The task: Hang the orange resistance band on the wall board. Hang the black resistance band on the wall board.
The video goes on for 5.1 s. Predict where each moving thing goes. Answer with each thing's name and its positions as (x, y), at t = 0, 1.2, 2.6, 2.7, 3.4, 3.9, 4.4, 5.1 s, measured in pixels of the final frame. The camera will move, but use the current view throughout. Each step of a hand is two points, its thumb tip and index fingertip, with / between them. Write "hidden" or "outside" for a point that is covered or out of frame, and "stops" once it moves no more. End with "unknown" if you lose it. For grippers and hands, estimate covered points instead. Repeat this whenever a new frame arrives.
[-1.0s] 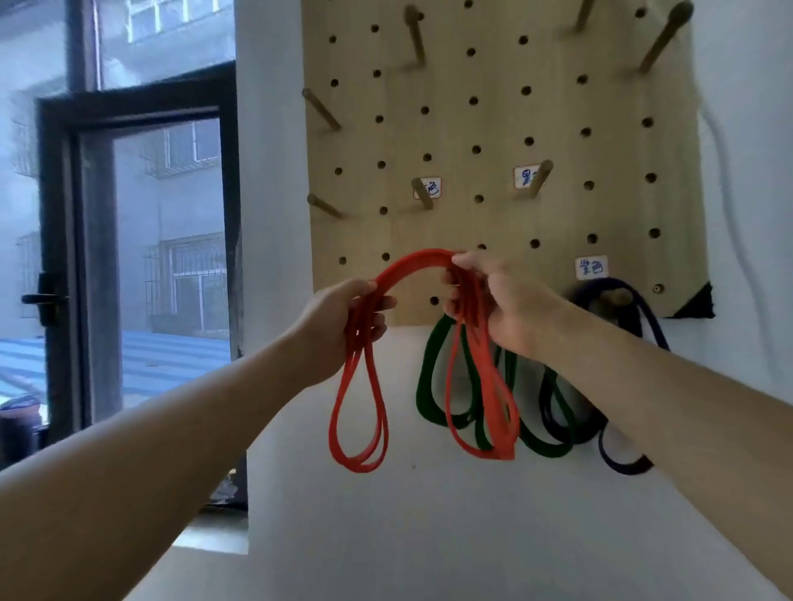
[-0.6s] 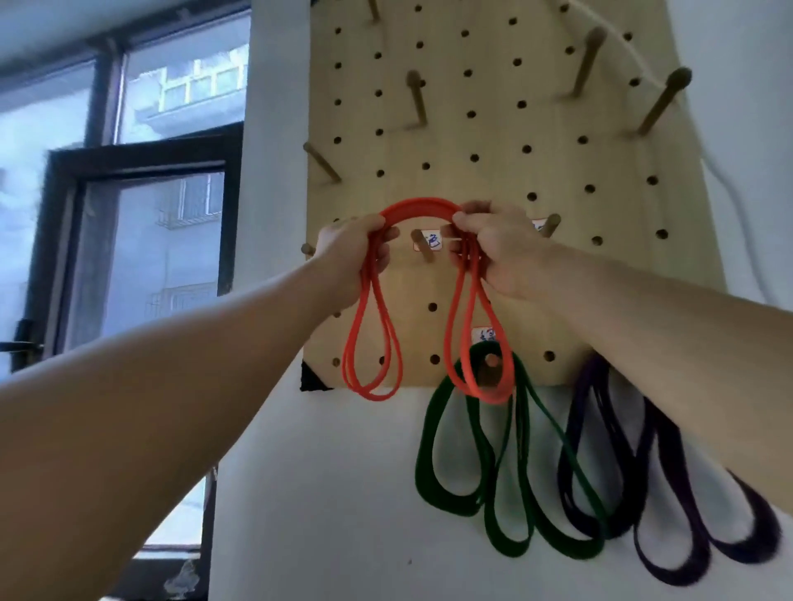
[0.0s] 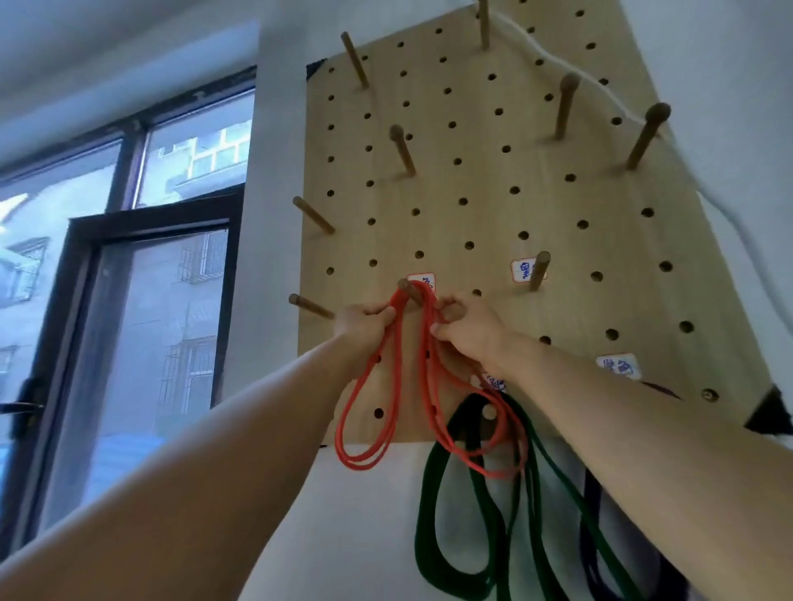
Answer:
left hand: (392, 308)/(398, 308) (487, 382)/(478, 379) outside outside unknown
right hand: (435, 330)/(432, 312) (471, 358)/(458, 355) outside outside unknown

